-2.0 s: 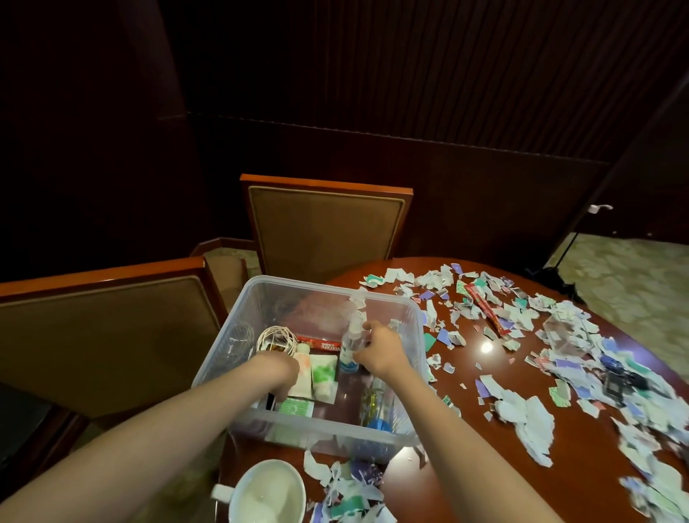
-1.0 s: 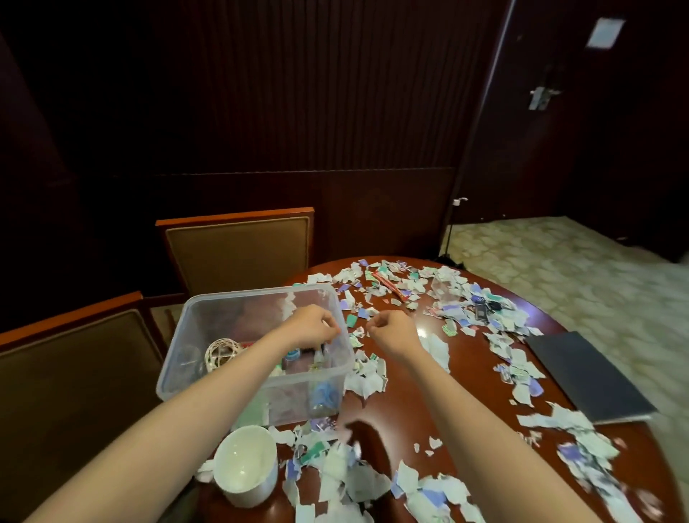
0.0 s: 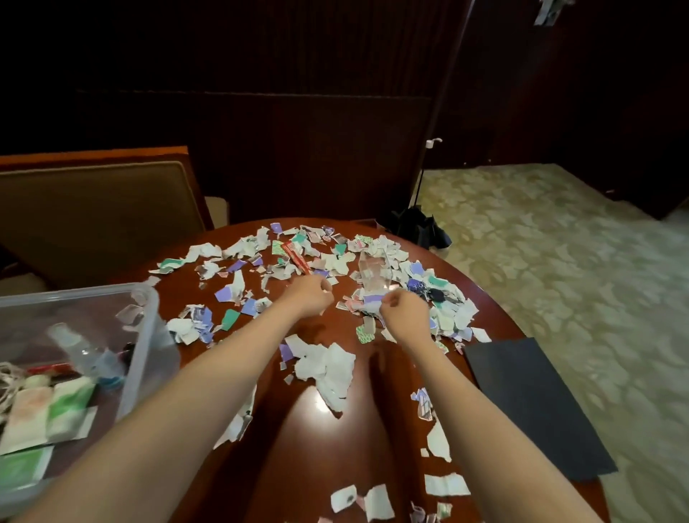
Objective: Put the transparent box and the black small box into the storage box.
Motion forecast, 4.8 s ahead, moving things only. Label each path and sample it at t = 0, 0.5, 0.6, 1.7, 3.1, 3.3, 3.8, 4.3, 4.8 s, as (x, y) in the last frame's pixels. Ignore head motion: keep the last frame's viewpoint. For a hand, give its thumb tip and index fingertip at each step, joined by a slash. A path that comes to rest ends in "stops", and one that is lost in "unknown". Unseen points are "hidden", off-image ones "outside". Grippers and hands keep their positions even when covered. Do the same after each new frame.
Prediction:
long red packet: (298, 260) (292, 250) (292, 252) (181, 257) outside (12, 376) (2, 365) (14, 367) (6, 374)
small transparent box: (375, 274) (374, 269) (373, 267) (298, 266) (67, 420) (71, 428) (73, 428) (76, 427) (35, 448)
left hand: (330, 292)/(331, 288) (305, 279)/(324, 256) (305, 280)/(327, 257) (241, 257)/(244, 252) outside outside/(6, 383) outside/(70, 332) outside/(55, 333) outside/(22, 333)
right hand: (387, 304)/(384, 301) (371, 273)/(386, 259) (366, 270)/(379, 261) (285, 269)/(319, 237) (81, 416)/(47, 407) (79, 428)/(49, 413) (80, 417)/(53, 391) (108, 411)/(89, 392) (69, 394)/(63, 381)

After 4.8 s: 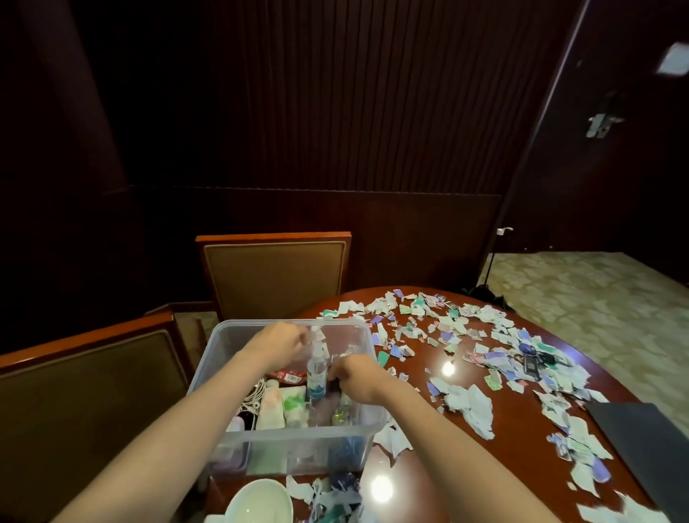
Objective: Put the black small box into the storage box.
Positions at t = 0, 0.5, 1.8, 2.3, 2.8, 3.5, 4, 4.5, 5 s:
small black box: (531, 363) (531, 363) (531, 363) (534, 365) (547, 358) (552, 315) (451, 334) (334, 367) (318, 411)
left hand: (299, 336)/(306, 342) (388, 332)/(397, 338) (537, 365)/(539, 365) (536, 366)/(528, 358) (537, 359)/(529, 348) (564, 324)/(555, 313) (453, 335)/(456, 324) (334, 368)/(337, 362) (311, 411)/(310, 408)
right hand: (343, 382)/(330, 375) (434, 368)/(417, 369) (572, 366)/(561, 365) (533, 356)/(538, 351) (561, 340)/(553, 349) (558, 294)/(546, 293) (456, 303)/(447, 312) (343, 354)/(337, 353) (317, 399)/(315, 405)

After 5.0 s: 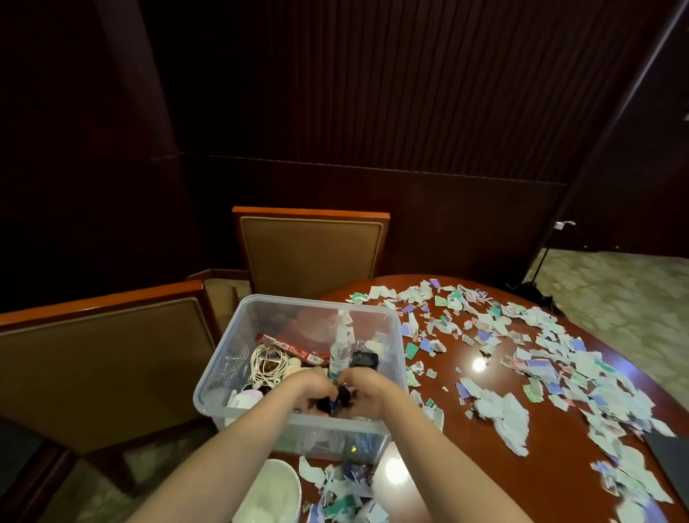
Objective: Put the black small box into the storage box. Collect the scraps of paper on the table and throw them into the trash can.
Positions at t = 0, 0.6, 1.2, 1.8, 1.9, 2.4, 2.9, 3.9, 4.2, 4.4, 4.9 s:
small black box: (337, 398) (334, 404) (329, 423) stops
handful of torn paper scraps: (344, 496) (344, 496) (344, 496) (344, 496) (344, 496) (344, 496) outside outside outside outside outside
left hand: (329, 397)/(329, 394) (330, 401)/(329, 397) (341, 370)/(353, 382) (345, 393)/(358, 394) (350, 404)/(365, 408) (346, 504)/(354, 477) (343, 497)/(341, 459) outside outside outside outside
right hand: (337, 386)/(334, 392) (341, 389)/(337, 394) (377, 386)/(368, 389) (405, 447)/(392, 457) (401, 458)/(387, 469) (362, 509)/(356, 479) outside/(329, 475) outside outside outside outside

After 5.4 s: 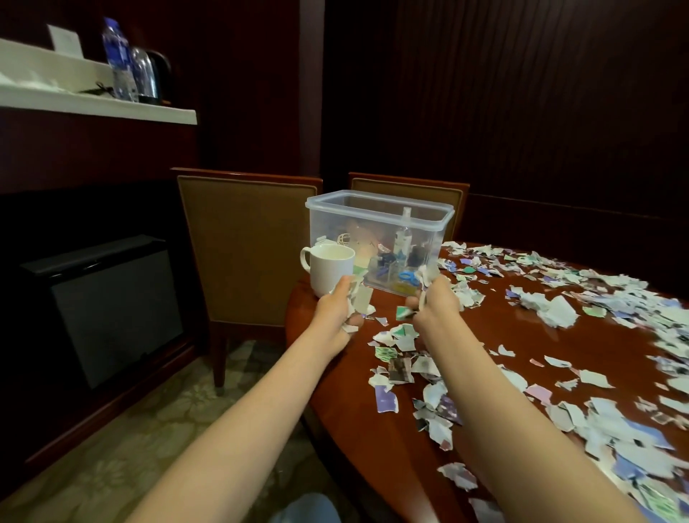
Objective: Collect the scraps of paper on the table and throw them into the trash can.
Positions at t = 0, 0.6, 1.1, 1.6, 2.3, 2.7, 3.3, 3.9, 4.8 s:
handful of torn paper scraps: (388, 293) (213, 322) (112, 451) outside outside outside outside stops
left hand: (350, 279)/(358, 289) (210, 314)/(227, 319) (109, 458)/(122, 460) outside outside outside (114, 467)/(128, 458) (195, 346)/(209, 330) (387, 316)/(391, 301)
right hand: (431, 277)/(416, 281) (253, 292)/(233, 301) (159, 423)/(140, 437) outside outside outside (184, 441)/(170, 444) (243, 327)/(225, 326) (405, 333)/(419, 304)

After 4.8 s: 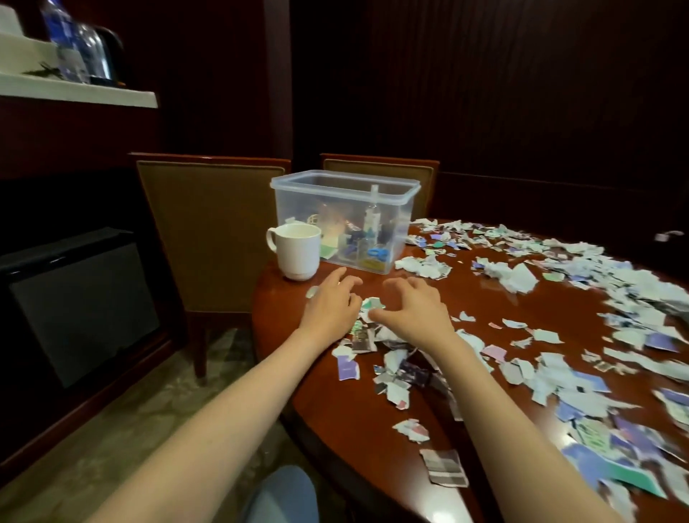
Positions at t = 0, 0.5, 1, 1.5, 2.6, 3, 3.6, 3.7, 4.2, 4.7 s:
handful of torn paper scraps: (368, 324) (379, 321) (385, 318) (405, 324) (393, 288) (321, 278) (177, 355) (165, 373) (155, 477) outside
left hand: (354, 291)/(358, 276) (370, 295)/(377, 292) (408, 336)/(385, 277) (430, 358)/(403, 282) (378, 265)/(382, 268) (306, 261)/(303, 262) (141, 350)/(140, 342) (126, 372)/(125, 363) (114, 476)/(113, 469) outside/(112, 513)
right hand: (369, 305)/(384, 277) (374, 319)/(388, 299) (377, 327)/(401, 301) (423, 292)/(412, 299) (403, 281)/(396, 276) (324, 265)/(322, 266) (181, 345)/(167, 343) (166, 364)/(159, 361) (162, 461)/(158, 459) (133, 511)/(129, 518)

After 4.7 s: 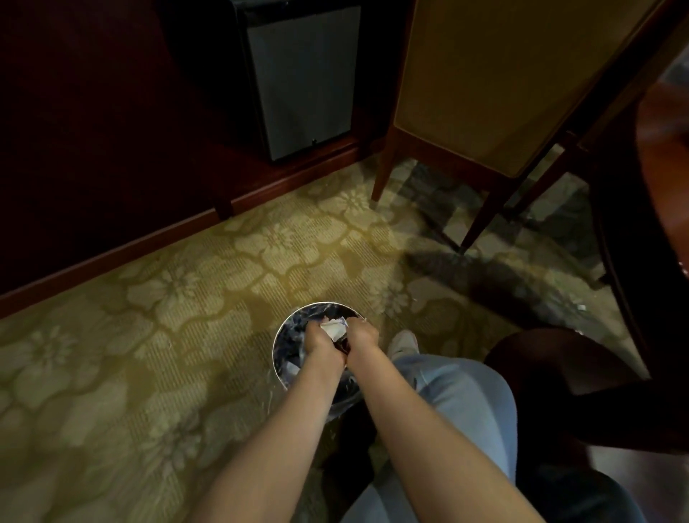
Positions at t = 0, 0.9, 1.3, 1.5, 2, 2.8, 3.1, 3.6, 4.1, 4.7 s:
handful of torn paper scraps: (335, 330) (332, 346) (334, 362) (334, 362) (334, 362) hidden hidden hidden hidden hidden
left hand: (325, 321)/(336, 320) (305, 321)/(321, 318) (320, 296)/(325, 296) (339, 262)/(344, 252) (486, 162)/(499, 136) outside outside outside outside outside
right hand: (347, 323)/(340, 324) (347, 332)/(346, 338) (375, 308)/(368, 307) (393, 283)/(389, 284) (636, 188)/(585, 169) outside outside outside outside outside

